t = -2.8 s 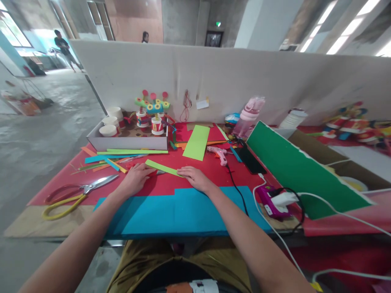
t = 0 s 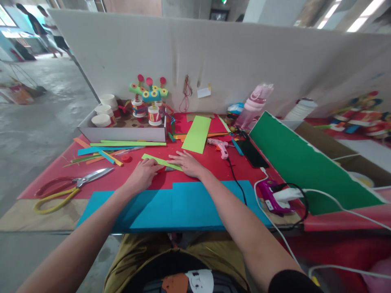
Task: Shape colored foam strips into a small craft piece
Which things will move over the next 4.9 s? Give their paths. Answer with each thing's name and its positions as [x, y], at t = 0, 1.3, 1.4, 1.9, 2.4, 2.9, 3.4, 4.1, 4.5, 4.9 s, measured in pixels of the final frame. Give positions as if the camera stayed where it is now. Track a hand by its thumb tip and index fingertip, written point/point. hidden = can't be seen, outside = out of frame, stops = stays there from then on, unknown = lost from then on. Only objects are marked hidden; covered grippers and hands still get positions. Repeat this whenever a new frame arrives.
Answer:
red utility knife: [162, 169] [169, 171] [170, 171] [171, 171] [159, 168] [160, 169] [161, 168] [163, 169] [164, 169] [166, 171]
left hand: [155, 170]/[164, 166] [162, 172]/[171, 168] [163, 172]/[172, 168] [164, 173]/[173, 169] [152, 170]/[161, 165] [154, 170]/[163, 166] [155, 169]/[164, 165] [157, 170]/[165, 166] [157, 169]/[167, 165] [160, 171]/[169, 167]
right hand: [180, 164]/[166, 162] [192, 168]/[179, 164] [192, 168]/[179, 164] [189, 167]/[177, 163] [183, 163]/[173, 160] [188, 167]/[176, 164] [184, 167]/[176, 164] [186, 166]/[176, 163] [188, 166]/[176, 164] [190, 167]/[176, 164]

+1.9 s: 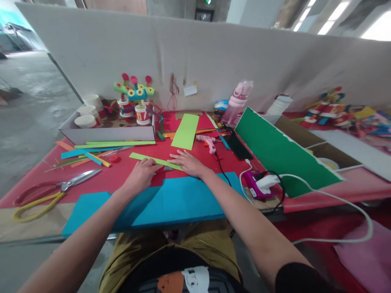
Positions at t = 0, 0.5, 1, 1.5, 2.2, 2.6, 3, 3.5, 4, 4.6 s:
red utility knife: [161, 168] [145, 166] [148, 168] [150, 168] [152, 168] [153, 168] [156, 169] [161, 169] [162, 172] [163, 175]
left hand: [154, 170]/[163, 166] [142, 168]/[151, 163] [144, 168]/[153, 164] [145, 168]/[154, 163] [147, 168]/[155, 164] [147, 167]/[157, 163] [149, 169]/[159, 164] [153, 169]/[162, 165] [154, 170]/[164, 166] [157, 171]/[166, 167]

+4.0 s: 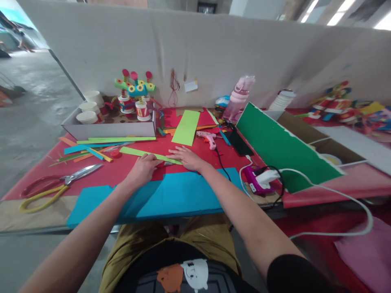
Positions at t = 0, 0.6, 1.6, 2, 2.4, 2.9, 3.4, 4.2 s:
lime green strip: [155, 156] [156, 158] [157, 158] [155, 158] [160, 156] [162, 155] [156, 136] [170, 139]
red utility knife: [161, 164] [162, 167] [146, 150] [129, 138] [122, 136] stops
left hand: [155, 166]/[164, 162] [157, 166]/[166, 163] [147, 155]/[155, 150] [149, 150]/[153, 150] [146, 157]/[148, 158] [149, 157]/[150, 157] [149, 144]/[147, 145] [157, 152]/[154, 156]
right hand: [180, 159]/[167, 157] [185, 161]/[171, 160] [183, 159]/[173, 158] [178, 135]/[173, 134] [172, 137]/[168, 136] [181, 131]/[177, 132] [163, 140]/[161, 145] [178, 131]/[178, 132]

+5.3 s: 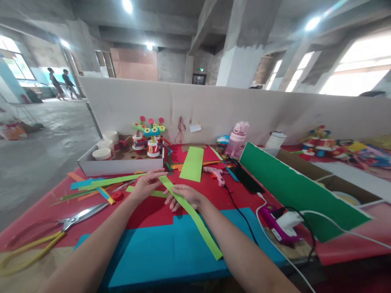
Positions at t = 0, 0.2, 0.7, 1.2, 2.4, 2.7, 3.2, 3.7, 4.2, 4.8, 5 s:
lime green strip: [192, 212] [194, 213] [200, 219] [204, 221] [180, 177] [197, 191] [197, 195] [200, 199] stops
left hand: [162, 182]/[167, 174] [161, 185]/[167, 183] [165, 190]/[169, 189] [166, 194]/[169, 192] [158, 174]/[156, 176] [165, 182]/[163, 184] [163, 179]/[162, 180] [168, 181]/[164, 183] [169, 182]/[167, 183] [169, 181]/[166, 186] [170, 182]/[167, 186]
right hand: [170, 187]/[165, 194] [169, 190]/[166, 197] [167, 191]/[166, 197] [167, 189]/[168, 196] [187, 173]/[186, 167] [166, 185]/[169, 184] [167, 183]/[169, 183] [167, 184]/[170, 185] stops

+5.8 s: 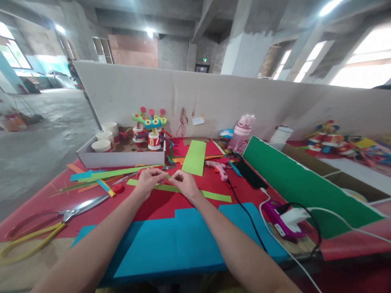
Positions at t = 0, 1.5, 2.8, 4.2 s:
lime green strip: [202, 194] [203, 194] [193, 190] [193, 191]
right hand: [168, 178]/[173, 181] [169, 175]/[171, 173] [238, 171]/[255, 170] [236, 177]/[246, 175]

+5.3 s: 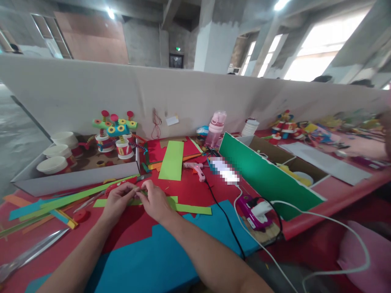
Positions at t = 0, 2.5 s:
left hand: [139, 190]/[137, 192] [222, 176]/[231, 173]
right hand: [138, 194]/[141, 189] [131, 208]/[132, 204]

